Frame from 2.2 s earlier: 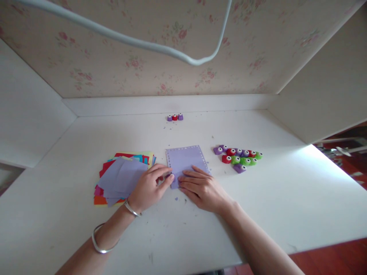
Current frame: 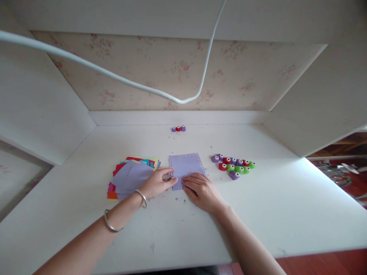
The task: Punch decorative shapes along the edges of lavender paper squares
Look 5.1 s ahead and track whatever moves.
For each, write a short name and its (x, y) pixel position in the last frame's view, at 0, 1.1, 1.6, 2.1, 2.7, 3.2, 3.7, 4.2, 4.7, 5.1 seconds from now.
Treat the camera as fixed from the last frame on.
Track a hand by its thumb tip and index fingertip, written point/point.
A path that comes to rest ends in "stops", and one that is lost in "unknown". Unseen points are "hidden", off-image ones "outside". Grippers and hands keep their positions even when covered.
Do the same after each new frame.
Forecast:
purple craft punch: (174, 182) (180, 202) (248, 181) (240, 177) stops
purple craft punch: (173, 129) (173, 129) (173, 129) (173, 129) (173, 129) (165, 166) (164, 182) (164, 181) (165, 180) (166, 179)
left hand: (177, 179)/(176, 172) (179, 207)/(181, 190) (171, 207)/(175, 196) (171, 144)/(173, 142) (176, 131)/(174, 127) (164, 166)/(168, 165) (161, 183)/(168, 179) (165, 187)/(166, 177) (163, 183)/(167, 176) (164, 184)/(167, 176)
right hand: (186, 188)/(181, 184) (179, 207)/(173, 196) (248, 182)/(249, 180) (241, 176)/(245, 177) (255, 175)/(252, 176) (201, 182)/(197, 181) (180, 187)/(176, 177) (182, 186)/(180, 185) stops

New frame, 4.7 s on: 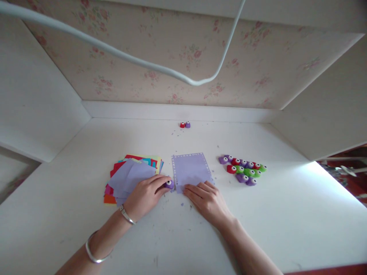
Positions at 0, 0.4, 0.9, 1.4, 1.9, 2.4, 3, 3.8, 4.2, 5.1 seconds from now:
left hand: (168, 188)/(173, 180) (169, 188)/(172, 179) (170, 188)/(174, 180) (171, 190)/(174, 180) (171, 190)/(174, 180) (172, 193)/(175, 180) (170, 190)/(175, 184) (173, 183)/(176, 181) stops

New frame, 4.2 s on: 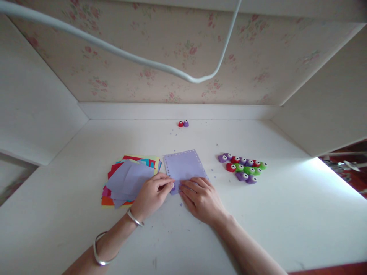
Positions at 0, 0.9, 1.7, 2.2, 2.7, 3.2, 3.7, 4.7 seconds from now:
lavender paper square with punched edges: (185, 168) (184, 169) (186, 173) (185, 174) (190, 184) (190, 184) (190, 184) (199, 167)
purple craft punch: (173, 188) (172, 189) (168, 188) (158, 192) (200, 209) (268, 188) (260, 180) (260, 180)
left hand: (173, 182)/(178, 183) (173, 183)/(176, 184) (168, 193)/(172, 184) (156, 199)/(157, 187) (183, 223)/(188, 206) (187, 209)/(188, 194) (189, 205)/(193, 197) (185, 127)/(184, 122)
right hand: (184, 193)/(180, 189) (184, 194)/(179, 190) (184, 194)/(179, 190) (185, 195)/(178, 190) (201, 216)/(198, 203) (266, 189)/(270, 184) (273, 190)/(269, 184) (195, 185)/(191, 172)

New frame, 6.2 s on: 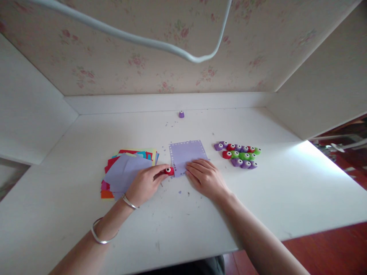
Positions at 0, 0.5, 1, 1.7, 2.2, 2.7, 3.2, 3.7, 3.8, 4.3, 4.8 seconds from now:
left hand: (168, 176)/(170, 168) (169, 175)/(172, 168) (171, 178)/(173, 168) (172, 177)/(175, 170) (171, 177)/(176, 170) (171, 177)/(177, 171) (170, 166)/(170, 164) (178, 171)/(178, 169) (178, 171)/(177, 169) (178, 171)/(176, 170) (178, 172)/(176, 172)

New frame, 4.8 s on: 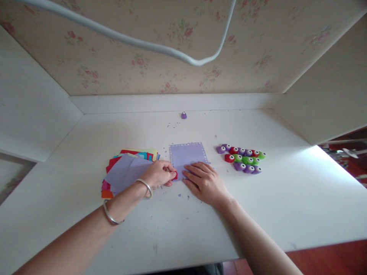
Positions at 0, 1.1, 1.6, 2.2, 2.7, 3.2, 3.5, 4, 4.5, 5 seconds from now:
lavender paper square with punched edges: (188, 159) (189, 160) (189, 161) (190, 161) (190, 161) (190, 161) (190, 161) (190, 161) (186, 158) (181, 160)
red craft punch: (174, 175) (172, 176) (166, 176) (169, 192) (228, 190) (269, 166) (264, 163) stops
left hand: (179, 175)/(177, 175) (169, 179)/(175, 173) (165, 181)/(169, 172) (169, 196)/(170, 178) (181, 199)/(185, 197) (182, 195)/(187, 186) (182, 191)/(187, 185) (181, 189)/(187, 184) (169, 183)/(177, 172) (176, 188)/(184, 181)
right hand: (187, 181)/(182, 174) (187, 182)/(183, 175) (187, 181)/(183, 175) (183, 198)/(179, 177) (232, 192)/(227, 186) (270, 164)/(269, 166) (268, 158)/(263, 162) (238, 144)/(234, 142) (180, 118)/(183, 111) (185, 122)/(186, 116)

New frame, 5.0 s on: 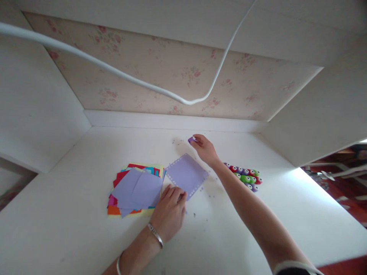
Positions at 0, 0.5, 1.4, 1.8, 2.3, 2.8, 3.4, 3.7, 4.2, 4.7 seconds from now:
purple craft punch: (191, 140) (207, 183) (209, 184) (209, 184) (208, 186) (208, 186) (207, 187) stops
left hand: (183, 204)/(191, 197) (182, 178)/(178, 165) (179, 170)/(177, 164) (178, 184)/(182, 173) (179, 183)/(178, 173) (181, 184)/(179, 174) stops
right hand: (191, 141)/(192, 136) (210, 186)/(208, 178) (214, 188)/(210, 181) (213, 188)/(208, 181) (213, 190)/(207, 183) (212, 188)/(208, 182) (211, 190)/(207, 183) (210, 191)/(206, 184) (211, 188)/(210, 179) (207, 184)/(206, 183)

